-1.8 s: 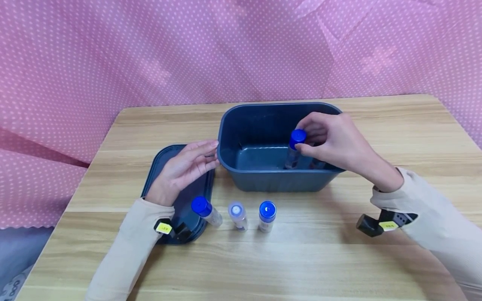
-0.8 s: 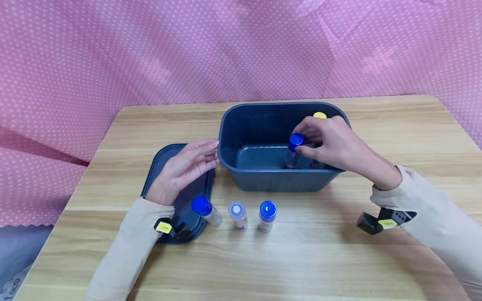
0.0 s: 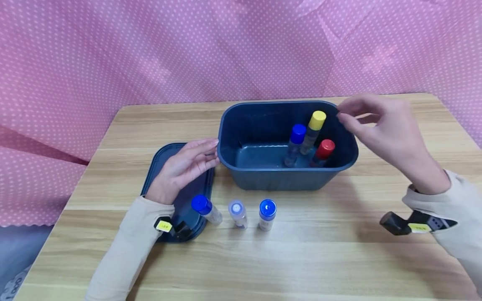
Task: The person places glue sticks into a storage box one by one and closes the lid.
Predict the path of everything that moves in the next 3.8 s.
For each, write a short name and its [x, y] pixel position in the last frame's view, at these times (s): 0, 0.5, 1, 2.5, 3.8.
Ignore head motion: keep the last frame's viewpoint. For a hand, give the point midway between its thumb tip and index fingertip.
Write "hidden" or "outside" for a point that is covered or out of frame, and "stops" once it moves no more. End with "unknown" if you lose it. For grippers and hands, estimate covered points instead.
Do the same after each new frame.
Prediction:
clear glue stick with blue cap: [208, 210] [208, 210] [208, 210] [208, 210] [202, 189]
left hand: [215, 142] [215, 142] [214, 142] [189, 197] [193, 182]
right hand: [334, 115] [354, 126] [351, 138] unknown

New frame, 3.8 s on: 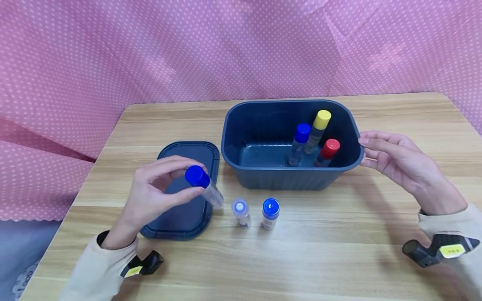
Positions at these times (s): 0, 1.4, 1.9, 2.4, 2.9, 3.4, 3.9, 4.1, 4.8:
clear glue stick with blue cap: [206, 187] [216, 140] [231, 129] [239, 130] [249, 129] [258, 132] stops
left hand: [197, 180] [206, 121] [222, 111] [232, 113] [245, 116] [256, 121] [261, 125] [260, 128] [258, 124]

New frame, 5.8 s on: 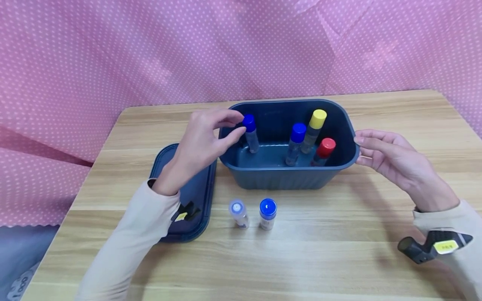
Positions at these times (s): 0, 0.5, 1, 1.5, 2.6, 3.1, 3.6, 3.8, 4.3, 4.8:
clear glue stick with transparent cap: [239, 213] [239, 213] [239, 213] [239, 213] [239, 211] [229, 194] [231, 184] [232, 179] [236, 162] [240, 149]
left hand: [240, 125] [232, 148] [230, 179] [228, 201] [236, 205] [223, 187] [225, 175] [225, 170] [229, 151] [234, 136]

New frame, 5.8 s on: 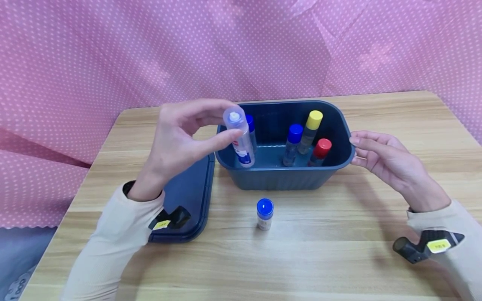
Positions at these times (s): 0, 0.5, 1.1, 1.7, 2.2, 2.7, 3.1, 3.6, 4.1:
clear glue stick with transparent cap: [240, 137] [240, 132] [244, 139] [246, 143] [247, 147] [249, 150] [250, 153] stops
left hand: [232, 124] [230, 120] [236, 126] [240, 132] [244, 137] [247, 143] [249, 149] stops

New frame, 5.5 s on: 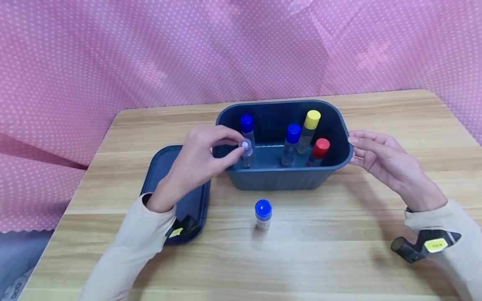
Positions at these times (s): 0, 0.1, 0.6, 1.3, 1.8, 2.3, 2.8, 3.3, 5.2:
left hand: [242, 147] [242, 153] [250, 185] [264, 210] [267, 212] [267, 212] [268, 213] [263, 206] unknown

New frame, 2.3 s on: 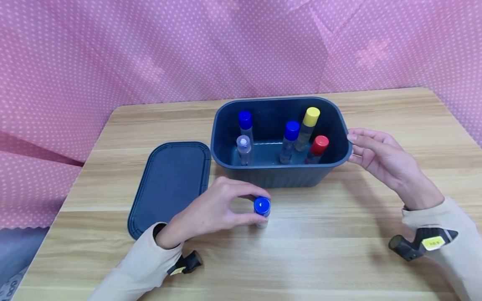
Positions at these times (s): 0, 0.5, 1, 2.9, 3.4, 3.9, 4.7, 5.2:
labeled glue stick with glossy blue cap: [262, 212] [264, 212] [259, 207] hidden [256, 128] [263, 131] [265, 136] [262, 141]

